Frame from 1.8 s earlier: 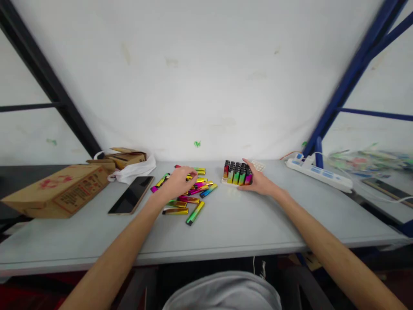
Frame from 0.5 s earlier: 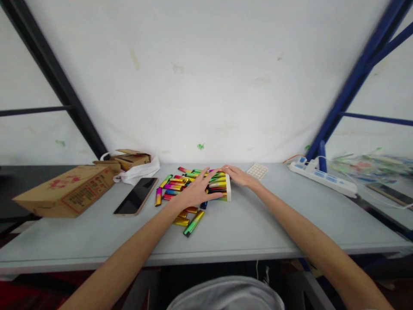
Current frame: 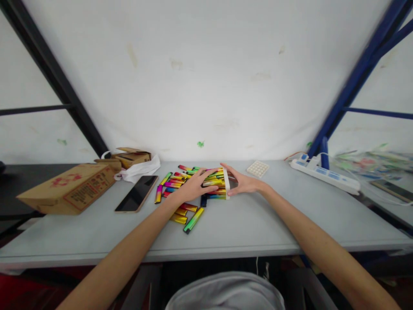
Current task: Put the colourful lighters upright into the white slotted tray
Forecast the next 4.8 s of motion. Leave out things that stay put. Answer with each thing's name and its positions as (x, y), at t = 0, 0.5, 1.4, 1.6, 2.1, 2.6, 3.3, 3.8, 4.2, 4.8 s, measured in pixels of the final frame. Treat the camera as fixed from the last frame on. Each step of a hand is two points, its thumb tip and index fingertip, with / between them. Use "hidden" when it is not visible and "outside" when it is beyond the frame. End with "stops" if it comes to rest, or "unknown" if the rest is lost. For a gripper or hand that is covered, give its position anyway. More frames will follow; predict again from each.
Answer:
white slotted tray: (226, 183) (223, 179) (219, 177) (219, 177) (220, 176) (217, 176) (226, 175) (226, 174) (227, 170) (244, 160)
left hand: (217, 187)/(219, 169) (210, 180)/(212, 170) (220, 203)/(216, 167) (218, 196)/(219, 168) (213, 195)/(216, 176) (214, 190)/(215, 178) (207, 189)/(213, 173) (212, 191)/(217, 178) (214, 198)/(216, 177) (216, 180)/(216, 174)
right hand: (227, 196)/(220, 164) (218, 193)/(218, 162) (214, 192)/(213, 164) (213, 192)/(213, 164) (213, 191)/(214, 164) (210, 188)/(213, 164) (222, 176)/(220, 162) (221, 181)/(220, 162) (223, 178)/(222, 159) (242, 158)/(241, 147)

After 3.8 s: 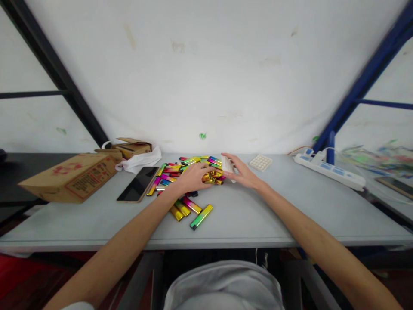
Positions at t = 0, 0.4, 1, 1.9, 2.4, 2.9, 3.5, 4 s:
white slotted tray: (228, 167) (228, 163) (247, 152) (248, 158) stops
white slotted tray: (261, 162) (261, 162) (263, 162) (266, 162) (249, 185) (250, 182) (241, 179) (235, 178)
magenta and gold lighter: hidden hidden (230, 177) (230, 177) (230, 177) (231, 174) (223, 163) (212, 165)
left hand: (213, 183)/(218, 171) (215, 191)/(217, 170) (217, 173)/(217, 167) (213, 172)/(213, 173) (215, 176)/(215, 175) (230, 179)/(226, 177) (224, 165)/(223, 163) (214, 156)/(216, 164)
right hand: (223, 173)/(222, 154) (224, 170)/(224, 152) (245, 150)/(244, 139) (247, 168)/(255, 156) (254, 185)/(247, 170) (256, 192)/(248, 177) (247, 189)/(239, 173) (241, 189)/(236, 169)

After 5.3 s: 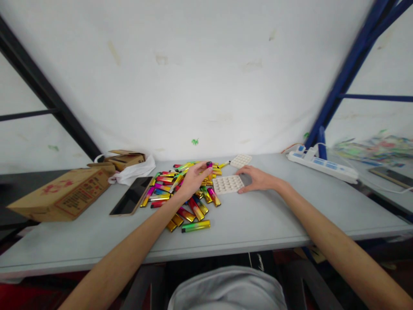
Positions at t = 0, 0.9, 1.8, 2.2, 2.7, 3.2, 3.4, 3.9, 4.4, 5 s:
green and gold lighter: hidden hidden hidden (206, 180) (204, 166) (212, 163) (212, 164) (213, 168) (205, 172) (201, 172)
left hand: (214, 169)/(212, 168) (215, 186)/(213, 182) (211, 192)/(209, 192) (206, 168)/(206, 172) (198, 159)/(199, 168) (204, 171)/(202, 169) (204, 171)/(207, 165) (209, 170)/(212, 168) (212, 173)/(210, 172) (207, 170)/(199, 181)

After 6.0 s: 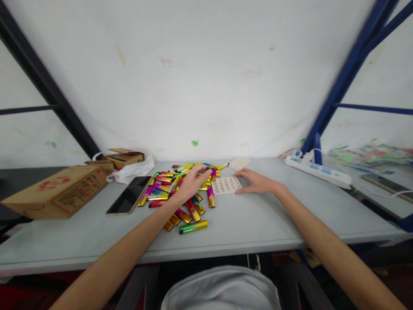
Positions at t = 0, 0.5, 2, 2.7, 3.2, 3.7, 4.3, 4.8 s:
silver and gold lighter: hidden hidden (181, 171) (197, 169) (198, 174) (209, 170) (214, 178) (214, 179)

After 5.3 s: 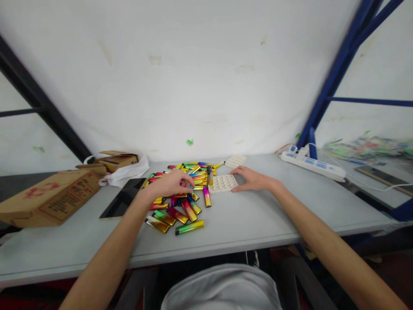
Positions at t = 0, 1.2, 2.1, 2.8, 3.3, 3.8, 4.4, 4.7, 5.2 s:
blue and gold lighter: (192, 183) (192, 160) (191, 173) (206, 175) (211, 179) stops
blue and gold lighter: (194, 206) (194, 206) (194, 206) (194, 206) (194, 206) (194, 206) (194, 203) (199, 198) (197, 175)
left hand: (194, 192)/(193, 191) (193, 161)/(189, 159) (194, 163)/(190, 176) (209, 172)/(208, 172) (211, 178)/(213, 175) (209, 180)/(210, 171) (188, 202)/(193, 200) (195, 197)/(197, 192) (203, 165)/(206, 168)

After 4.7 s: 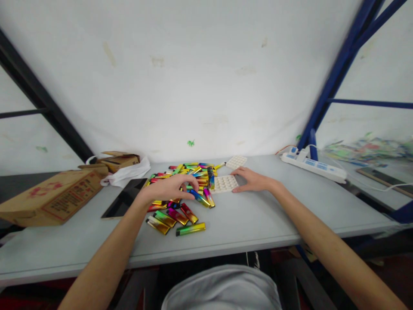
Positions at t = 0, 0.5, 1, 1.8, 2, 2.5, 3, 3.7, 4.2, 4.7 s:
blue and gold lighter: (199, 198) (198, 175) (196, 176) (213, 182) stops
magenta and gold lighter: (209, 197) (209, 197) (209, 197) (209, 197) (209, 197) (209, 197) (208, 197) (203, 170) (202, 172) (194, 173)
left hand: (195, 198)/(197, 193) (204, 166)/(206, 169) (200, 170)/(196, 182) (215, 183)/(216, 179) (214, 184)/(215, 180) (213, 185)/(217, 177) (212, 207)/(204, 192) (209, 187)/(204, 160) (209, 174)/(208, 167) (198, 162)/(198, 177)
right hand: (234, 192)/(230, 177) (233, 192)/(230, 177) (234, 192)/(230, 177) (234, 192)/(230, 178) (233, 192)/(230, 178) (233, 192)/(230, 177) (233, 192)/(230, 177) (234, 192)/(230, 177) (234, 192)/(230, 177) (240, 166)/(238, 167)

